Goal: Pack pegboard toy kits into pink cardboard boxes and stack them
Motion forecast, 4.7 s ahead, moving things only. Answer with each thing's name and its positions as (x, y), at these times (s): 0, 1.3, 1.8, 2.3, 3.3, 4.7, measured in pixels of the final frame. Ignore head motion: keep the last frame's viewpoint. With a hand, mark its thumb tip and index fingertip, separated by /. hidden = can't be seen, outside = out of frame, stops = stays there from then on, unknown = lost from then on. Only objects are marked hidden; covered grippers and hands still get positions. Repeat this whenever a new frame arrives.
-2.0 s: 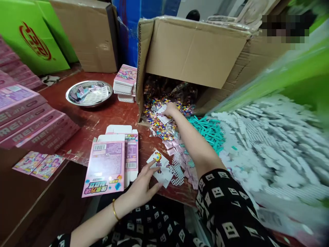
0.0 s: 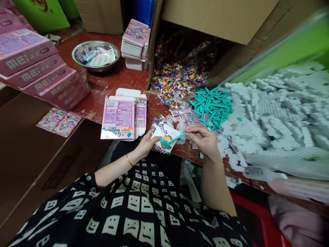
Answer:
pink cardboard kit box: (119, 118) (95, 89) (144, 127) (152, 149) (156, 162) (148, 160)
toy kit bundle (pattern card, beads, pegboard, teal tool): (166, 136) (157, 132) (161, 168) (166, 153) (175, 132) hidden
left hand: (163, 136)/(160, 130) (91, 94)/(79, 86) (143, 164)/(141, 140) (149, 166)/(137, 145) (161, 160)/(151, 141) (148, 145)/(140, 142)
right hand: (184, 133)/(184, 132) (155, 127)/(158, 123) (160, 167)/(152, 150) unknown

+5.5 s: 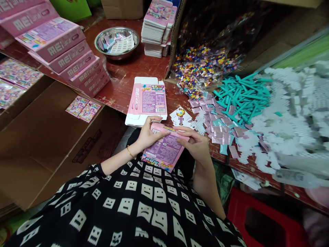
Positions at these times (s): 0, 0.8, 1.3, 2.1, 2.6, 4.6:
pink cardboard kit box: (163, 147) (41, 26) stops
pink cardboard kit box: (148, 100) (148, 100) (148, 100) (166, 132) (170, 144) (178, 174)
toy kit bundle (pattern card, beads, pegboard, teal tool): (180, 117) (180, 117) (174, 119) hidden hidden (192, 118)
left hand: (169, 132)/(158, 121) outside (96, 70)/(82, 50) (164, 134)/(161, 128) (175, 125)/(167, 112) (170, 155)/(182, 143)
right hand: (177, 138)/(178, 135) (181, 130)/(183, 126) (171, 116)/(172, 115) (168, 113)/(173, 114) (188, 126)/(188, 125) unknown

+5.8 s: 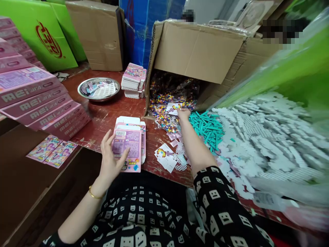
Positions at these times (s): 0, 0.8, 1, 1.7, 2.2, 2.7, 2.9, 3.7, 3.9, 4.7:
toy kit bundle (pattern card, beads, pegboard, teal tool): (174, 109) (166, 188) (155, 177) (154, 174) (163, 178) (158, 170) (160, 174) (162, 182) (159, 179) (158, 168)
left hand: (128, 149)/(117, 133) (169, 194)/(169, 189) (160, 184)/(157, 177) (157, 178)/(152, 165) (165, 181)/(160, 166) (161, 173)/(155, 162) (160, 173)/(157, 164) (166, 189)/(159, 170) (165, 189)/(157, 168) (164, 189)/(157, 159)
right hand: (176, 107)/(178, 108) (173, 173)/(176, 163) (178, 161)/(186, 160) (189, 157)/(194, 157) (177, 152)/(179, 146) (209, 141)/(213, 143) (193, 163)/(194, 161) (166, 178)/(162, 173) (160, 173)/(157, 167) (158, 171)/(159, 153)

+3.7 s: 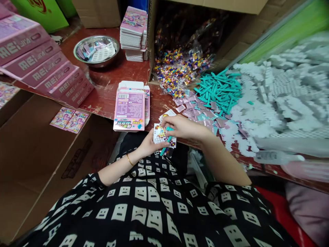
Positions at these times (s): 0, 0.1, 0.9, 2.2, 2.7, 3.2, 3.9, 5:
pink cardboard kit box: (130, 109) (130, 109) (130, 109) (146, 143) (154, 136) (159, 136) (141, 136) (165, 150)
toy kit bundle (pattern card, beads, pegboard, teal tool): (164, 136) (162, 134) (161, 123) (167, 108) (161, 125) (152, 138) hidden (160, 152)
left hand: (168, 142)/(163, 129) (167, 142)/(161, 128) (165, 139)/(160, 116) (150, 142)/(139, 132) (154, 146)/(142, 135) (154, 155)/(142, 139) (140, 143)/(133, 138) (153, 159)/(143, 148)
right hand: (169, 133)/(165, 129) (163, 130)/(160, 124) (160, 125)/(163, 112) (163, 113)/(173, 92) (163, 129)/(165, 115) (159, 150)/(156, 137) (224, 132)/(225, 132) (221, 128)/(227, 134)

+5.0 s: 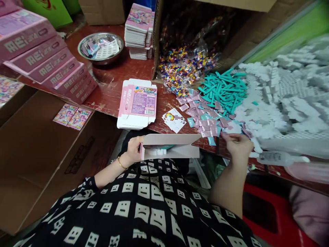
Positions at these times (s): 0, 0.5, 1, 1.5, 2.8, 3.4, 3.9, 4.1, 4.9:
pink cardboard kit box: (170, 148) (163, 144) (157, 149) (157, 149) outside outside stops
pink cardboard kit box: (138, 103) (138, 103) (138, 103) (138, 103) (138, 103) (138, 104) (160, 131) (158, 128) (157, 142)
left hand: (158, 156)/(146, 145) (159, 158)/(147, 142) (154, 133)/(148, 127) (152, 122)/(150, 123) outside (138, 117)/(124, 102) (150, 137)/(153, 134) (154, 126)/(149, 111) (156, 117)/(152, 117)
right hand: (225, 127)/(231, 134) (181, 156)/(168, 152) (171, 137)/(174, 133) (172, 128)/(172, 126) (160, 117)/(160, 116) (137, 90)/(141, 88) (170, 114)/(185, 99) (171, 122)/(181, 106) (168, 120)/(169, 121)

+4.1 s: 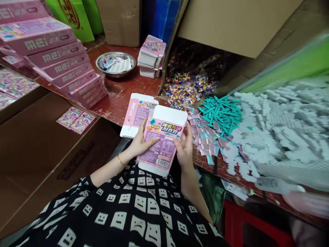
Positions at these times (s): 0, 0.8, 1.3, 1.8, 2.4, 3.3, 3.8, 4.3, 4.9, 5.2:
pink cardboard kit box: (162, 141) (160, 155) (162, 153) (177, 151) (168, 149) (146, 137) (151, 116) (150, 121) stops
pattern card with bead bag: (176, 132) (176, 132) (176, 132) (176, 132) (176, 132) (199, 92) (206, 88) (215, 126) (231, 101) (200, 143)
left hand: (159, 139)/(155, 124) (161, 131)/(157, 130) (164, 133)/(156, 130) (170, 150)/(169, 132) (162, 154)/(155, 143) (143, 128)/(137, 127) (154, 122)/(151, 103) (197, 140)/(195, 123) (198, 123)/(191, 121) (182, 149)/(177, 141)
right hand: (175, 137)/(185, 123) (171, 135)/(172, 136) (173, 152)/(174, 135) (195, 151)/(194, 149) (175, 131)/(182, 126) (195, 99)/(196, 103) (207, 95)/(210, 99) (209, 134)/(215, 138) (224, 101)/(224, 102) (192, 142)/(192, 147)

